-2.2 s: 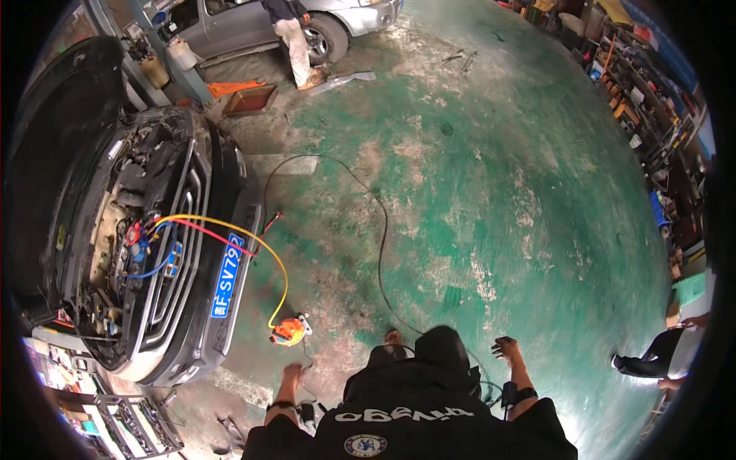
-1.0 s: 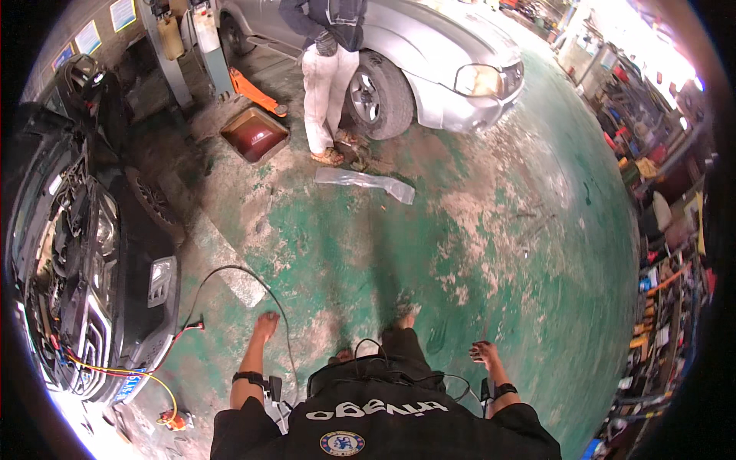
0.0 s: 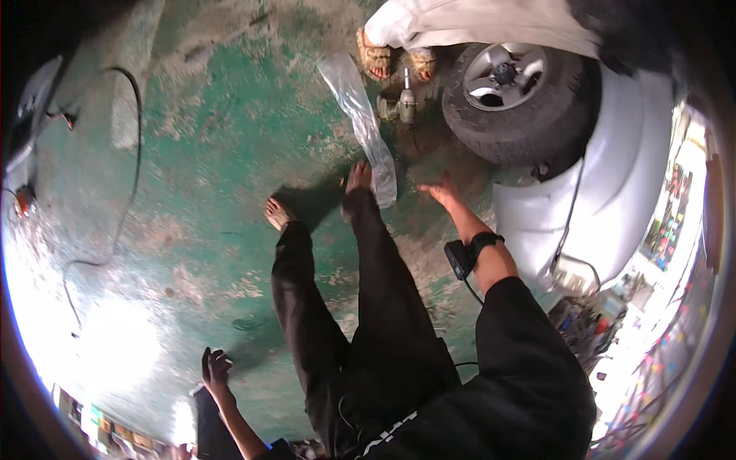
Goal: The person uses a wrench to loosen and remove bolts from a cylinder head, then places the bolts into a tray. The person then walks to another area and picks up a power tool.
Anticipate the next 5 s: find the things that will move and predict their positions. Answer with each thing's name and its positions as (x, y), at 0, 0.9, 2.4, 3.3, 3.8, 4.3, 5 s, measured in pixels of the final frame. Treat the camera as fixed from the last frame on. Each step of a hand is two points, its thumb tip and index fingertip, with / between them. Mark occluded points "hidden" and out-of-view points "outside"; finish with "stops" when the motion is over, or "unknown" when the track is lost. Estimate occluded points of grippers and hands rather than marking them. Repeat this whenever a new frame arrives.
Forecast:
olive-green cordless impact wrench with socket: (403, 107) (384, 118) hidden hidden hidden hidden hidden
left hand: (216, 362)/(212, 351) (308, 336)/(305, 334) unknown
right hand: (417, 188)/(438, 173) (389, 132)/(390, 118) unknown

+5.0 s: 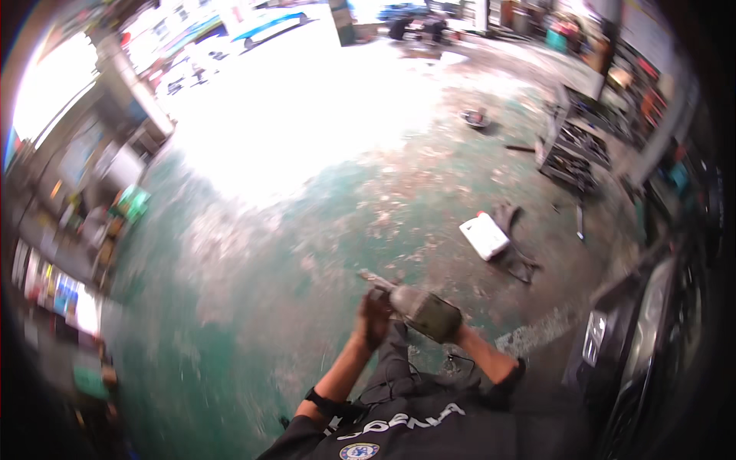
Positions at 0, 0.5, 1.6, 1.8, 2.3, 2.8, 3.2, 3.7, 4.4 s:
olive-green cordless impact wrench with socket: (420, 308) (412, 164) (482, 43) (500, 40) (531, 41) (569, 56) (598, 69) (627, 82) (649, 93)
left hand: (368, 287)/(386, 275) (381, 122)/(380, 131) (476, 27)/(473, 30) (493, 29)/(489, 31) (530, 31)/(526, 32) (575, 47)/(571, 47) (603, 62)/(600, 60) (629, 77)/(627, 75) (649, 84)/(648, 83)
right hand: (420, 321)/(415, 317) (417, 185)/(411, 174) (479, 46)/(480, 46) (500, 37)/(498, 37) (530, 43)/(532, 45) (570, 59)/(567, 61) (596, 74)/(597, 76) (626, 85)/(626, 86) (649, 100)/(648, 99)

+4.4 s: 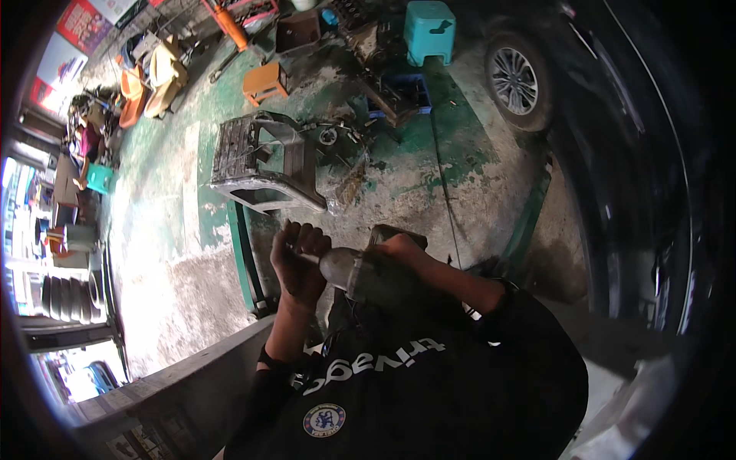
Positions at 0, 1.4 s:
olive-green cordless impact wrench with socket: (359, 271) (389, 55)
left hand: (284, 223)/(288, 245) (267, 59)/(267, 59)
right hand: (372, 265)/(359, 252) (390, 59)/(390, 56)

